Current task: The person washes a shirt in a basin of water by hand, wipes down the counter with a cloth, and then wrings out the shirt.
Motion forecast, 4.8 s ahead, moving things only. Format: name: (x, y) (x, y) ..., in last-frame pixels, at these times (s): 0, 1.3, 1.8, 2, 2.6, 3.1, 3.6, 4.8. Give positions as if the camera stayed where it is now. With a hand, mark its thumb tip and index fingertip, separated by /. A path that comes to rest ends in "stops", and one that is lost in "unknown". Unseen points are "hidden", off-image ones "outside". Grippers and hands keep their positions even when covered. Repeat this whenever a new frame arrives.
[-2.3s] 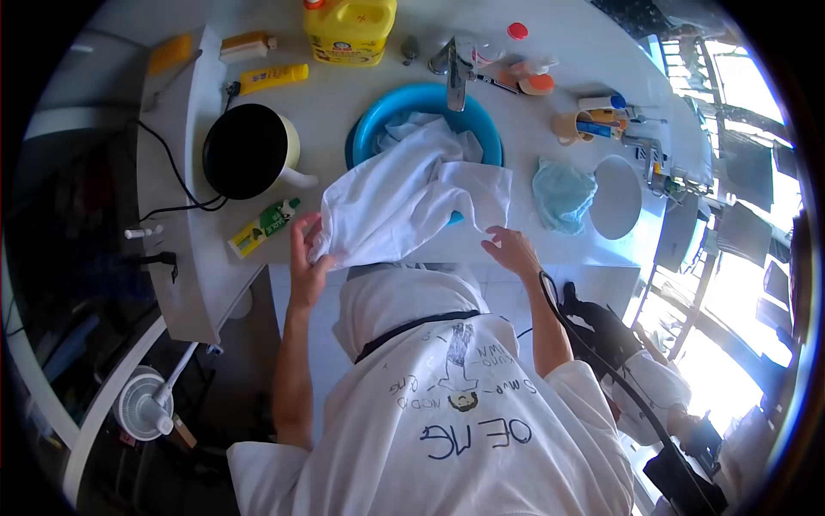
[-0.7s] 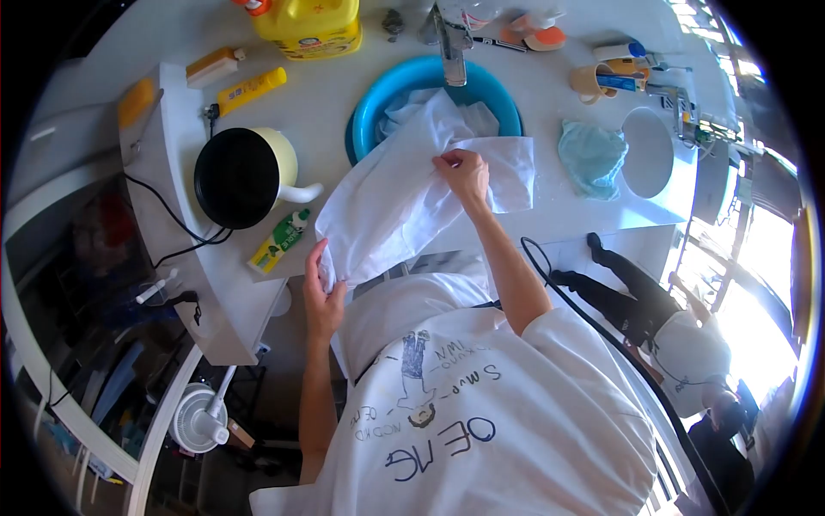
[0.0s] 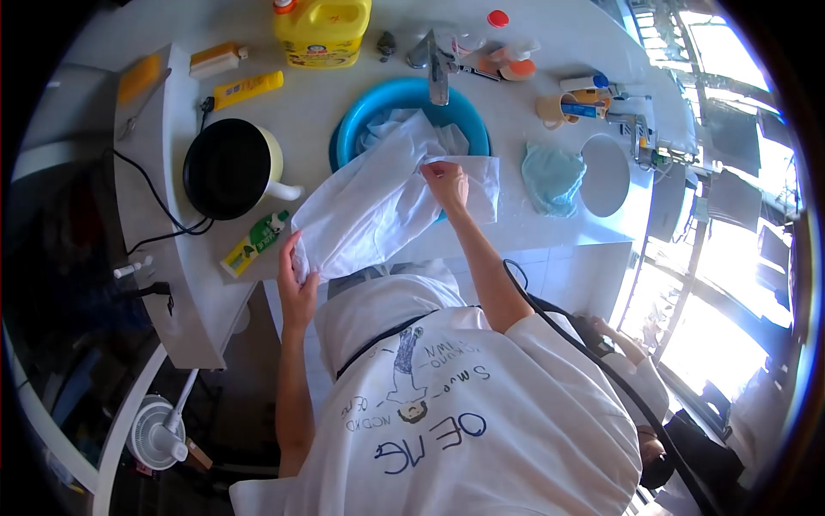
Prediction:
white shirt: (384, 196) (382, 199) (386, 199) (390, 197) (471, 194) (518, 189) hidden (553, 191)
left hand: (315, 271)/(299, 235) (315, 280)/(299, 243) (316, 281)/(301, 242) (322, 277)/(305, 241) (414, 240)/(408, 199) (500, 244)/(495, 203) unknown
right hand: (423, 169)/(427, 167) (419, 175)/(425, 175) (431, 173)/(434, 171) (448, 168)/(450, 165) (645, 194)/(640, 191) (658, 143)/(655, 141) (609, 150)/(607, 149) (605, 210)/(603, 195)

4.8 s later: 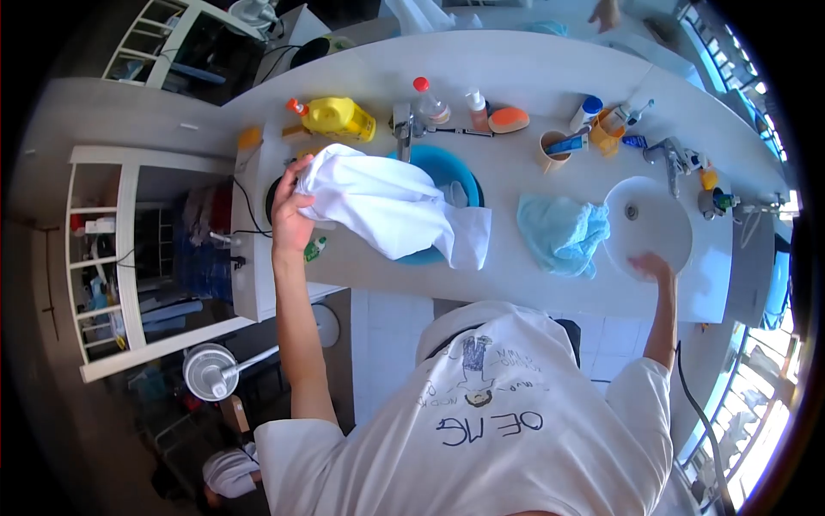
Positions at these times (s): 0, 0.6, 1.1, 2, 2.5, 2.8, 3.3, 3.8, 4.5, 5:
white shirt: (391, 206) (353, 197) (402, 209) (418, 220) (410, 201) (404, 194) (417, 212) (422, 203) stops
left hand: (309, 201)/(310, 155) (272, 181)/(274, 143) (354, 187)/(349, 168) (417, 185)/(415, 181) (400, 170)/(400, 181) (387, 169)/(389, 179) (418, 186)/(411, 191) (411, 197)/(418, 208) (410, 187)/(408, 193) (410, 176)/(413, 190)
right hand: (634, 268)/(637, 250) (393, 211)/(399, 202) (446, 196)/(456, 198) (431, 186)/(445, 192) (436, 176)/(439, 178) (425, 182)/(428, 184) (429, 185)/(437, 191) (408, 198)/(411, 209) (431, 183)/(437, 193) (419, 191)/(423, 201)

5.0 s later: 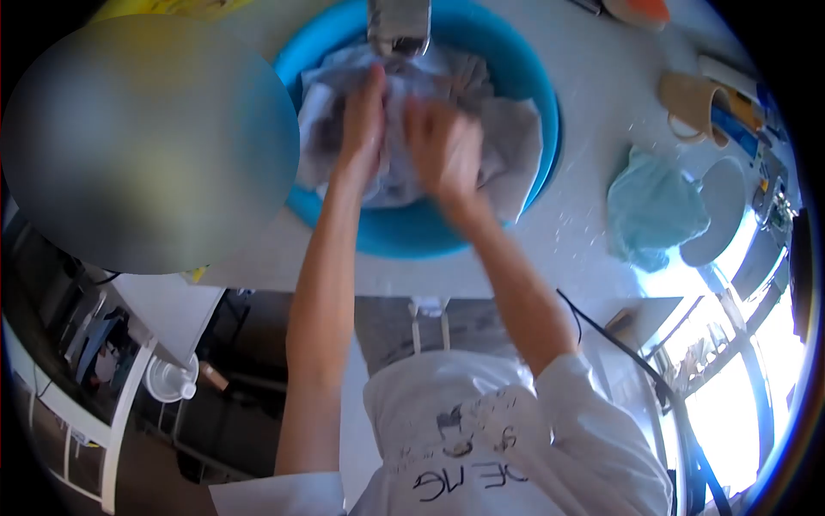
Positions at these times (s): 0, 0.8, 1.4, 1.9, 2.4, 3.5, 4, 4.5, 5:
white shirt: (410, 129) (425, 132) (420, 118) (426, 118) (423, 116) (423, 119) (416, 129) stops
left hand: (382, 65)/(388, 95) (401, 91)/(398, 110) (400, 81)/(384, 93) (390, 111)/(400, 117) (410, 85)/(404, 109) (394, 112)/(416, 127) (375, 82)/(375, 94) (381, 99)/(379, 95) (374, 114)/(385, 134)
right hand: (410, 104)/(417, 124) (418, 87)/(419, 101) (411, 85)/(418, 94) (401, 114)/(401, 143) (416, 81)/(418, 98) (403, 100)/(399, 123) (404, 82)/(415, 89) (404, 83)/(418, 82) (365, 126)/(373, 145)

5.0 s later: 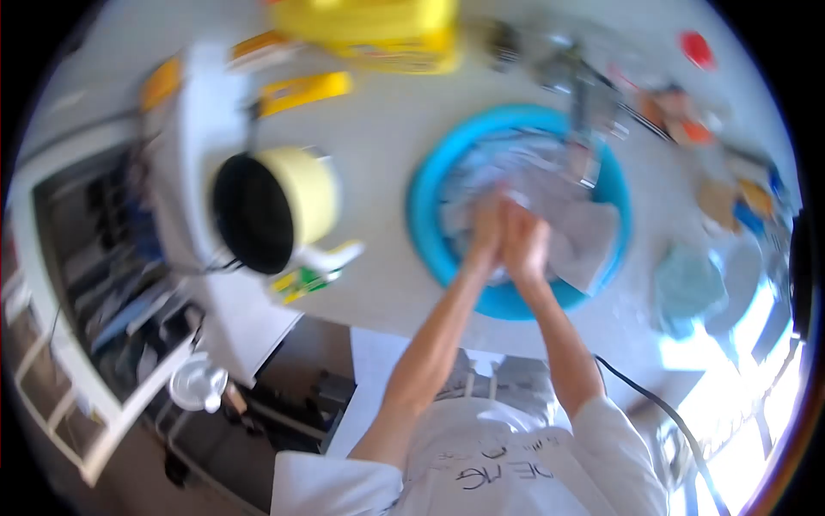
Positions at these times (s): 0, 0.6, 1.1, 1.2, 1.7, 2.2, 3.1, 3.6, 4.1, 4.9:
light blue cloth: (687, 289) (687, 289) (687, 289) (687, 289) (687, 289) (687, 289) (687, 289) (676, 311) (414, 449) (381, 424)
left hand: (505, 199)/(509, 216) (514, 217)/(497, 229) (534, 193)/(525, 180) (535, 188)/(520, 180) (523, 191)/(528, 207) (529, 172)/(539, 180) (529, 290)/(528, 236) (377, 433)/(372, 428) (386, 453)/(405, 439) (368, 437)/(378, 430)
right hand: (507, 209)/(506, 225) (577, 212)/(558, 222) (552, 184)/(560, 194) (543, 185)/(552, 188) (528, 208)/(522, 220) (522, 196)/(513, 211) (684, 290)/(703, 259) (689, 340)/(702, 327) (422, 478)/(402, 472) (602, 448)/(609, 435)

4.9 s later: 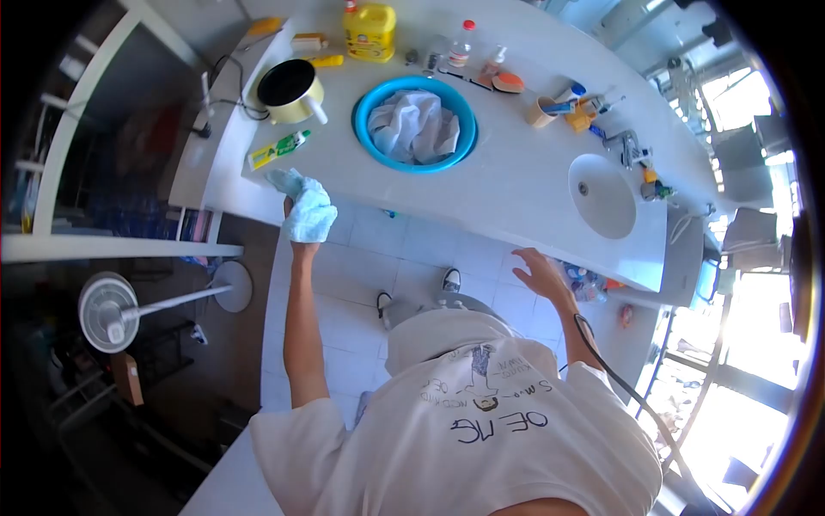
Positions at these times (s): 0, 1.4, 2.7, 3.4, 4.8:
light blue cloth: (307, 206) (429, 202) (518, 211) (510, 151) (535, 171)
left hand: (297, 196)/(309, 184) (432, 212)/(420, 173) (528, 230)/(515, 197) (520, 158)/(496, 125) (544, 183)/(545, 145)
right hand: (517, 271)/(515, 254) (517, 289)/(516, 280) (580, 339)/(580, 333) (591, 303)/(590, 298) (579, 291)/(578, 286)

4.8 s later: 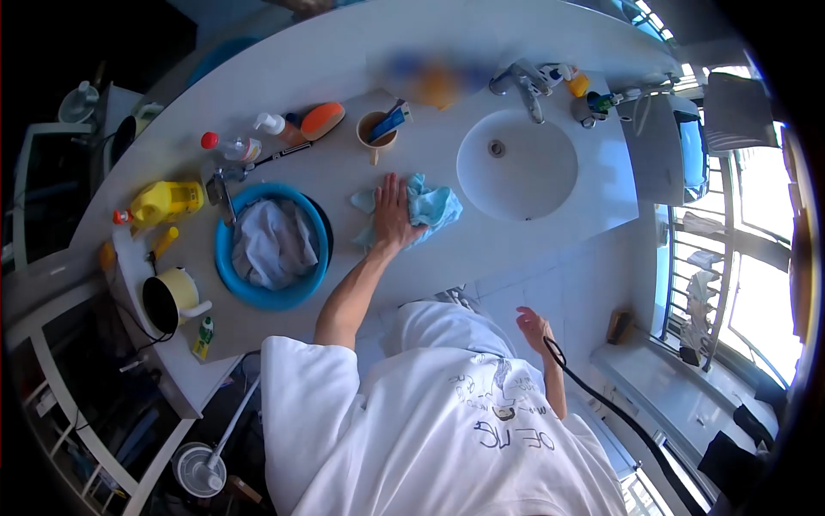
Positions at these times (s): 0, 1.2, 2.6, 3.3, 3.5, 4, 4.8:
light blue cloth: (412, 209) (415, 192) (437, 169) (454, 139) (480, 163) (600, 159) (446, 195)
left hand: (427, 224)/(403, 179) (427, 219)/(415, 189) (466, 184)/(453, 146) (483, 146)/(471, 112) (496, 184)/(502, 161) (609, 168)/(604, 141) (467, 196)/(454, 169)
right hand: (519, 321)/(519, 310) (500, 338)/(500, 328) (511, 337)/(511, 328) (510, 361)/(511, 354) (502, 371)/(502, 366) (526, 349)/(527, 342) (511, 360)/(509, 358)

